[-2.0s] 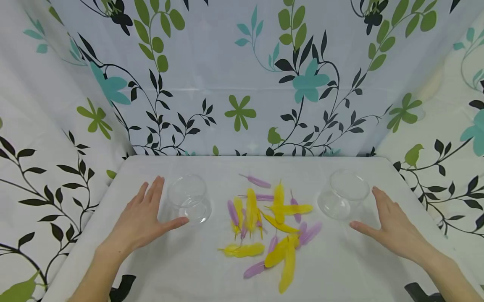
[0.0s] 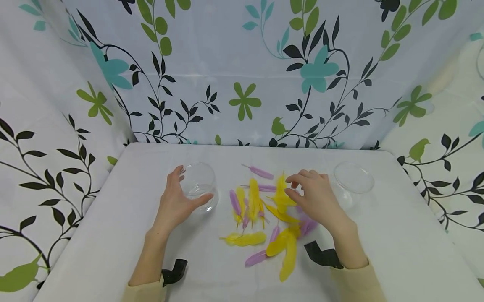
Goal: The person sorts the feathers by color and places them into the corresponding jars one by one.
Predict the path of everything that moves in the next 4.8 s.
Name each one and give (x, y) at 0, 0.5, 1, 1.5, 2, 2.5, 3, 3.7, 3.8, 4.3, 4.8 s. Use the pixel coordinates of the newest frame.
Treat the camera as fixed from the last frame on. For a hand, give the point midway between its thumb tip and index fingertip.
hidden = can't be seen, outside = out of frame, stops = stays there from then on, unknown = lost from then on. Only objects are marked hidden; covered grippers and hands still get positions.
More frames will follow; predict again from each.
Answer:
yellow feather: (305, 201) (305, 201) (305, 201) (305, 201) (308, 199) hidden hidden hidden hidden (267, 176) (256, 172)
right hand: (282, 188) (272, 193) (265, 196) (265, 197) (268, 200) (270, 203) (271, 194) (276, 180) (276, 180) (274, 176) (271, 174)

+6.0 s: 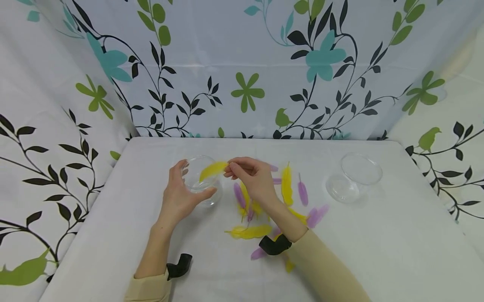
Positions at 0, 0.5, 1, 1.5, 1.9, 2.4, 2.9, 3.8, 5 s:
yellow feather: (213, 169) (207, 182) (209, 177) stops
yellow feather: (287, 185) (287, 185) (287, 185) (287, 185) (287, 185) (287, 185) (284, 189) (289, 186) (298, 185)
right hand: (226, 165) (213, 175) (218, 178) (255, 159) (276, 155) (286, 159) (283, 166) (282, 170) (286, 166)

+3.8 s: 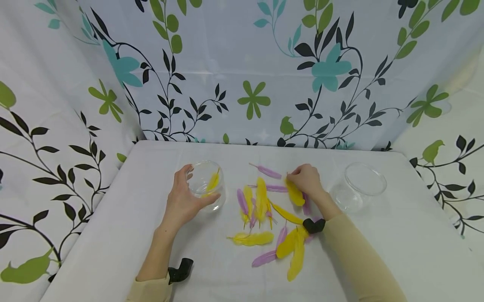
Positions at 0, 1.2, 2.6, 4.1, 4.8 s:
yellow feather: (295, 193) (302, 195) (274, 169) (220, 171) (209, 181)
purple feather: (306, 204) (308, 198) (304, 198) (310, 195) (310, 195)
right hand: (286, 177) (289, 174) (284, 160) (237, 167) (220, 180)

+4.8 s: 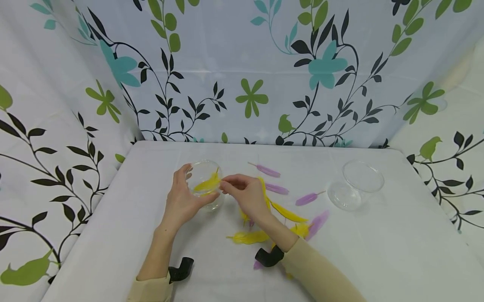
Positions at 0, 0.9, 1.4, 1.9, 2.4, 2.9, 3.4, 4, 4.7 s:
right hand: (217, 182) (238, 187) (254, 191) (256, 200) (256, 217) (258, 229) (257, 229) (261, 221) (265, 203)

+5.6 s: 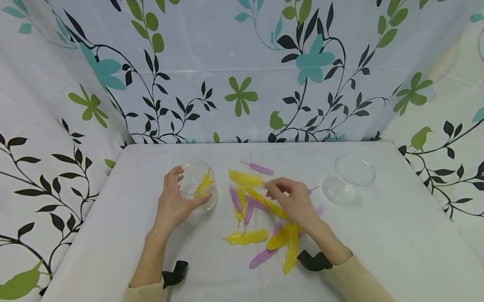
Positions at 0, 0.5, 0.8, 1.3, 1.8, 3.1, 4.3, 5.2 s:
yellow feather: (246, 179) (241, 174) (230, 170) (210, 176) (201, 183) stops
right hand: (262, 187) (262, 181) (252, 174) (226, 178) (212, 183) (232, 184) (258, 187) (258, 199)

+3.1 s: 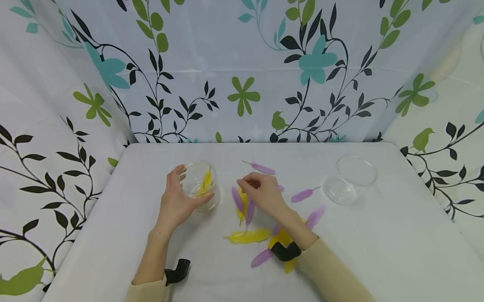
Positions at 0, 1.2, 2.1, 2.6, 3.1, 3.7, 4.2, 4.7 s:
right hand: (234, 183) (260, 186) (260, 198) (262, 201) (262, 202) (262, 198) (262, 194) (261, 192)

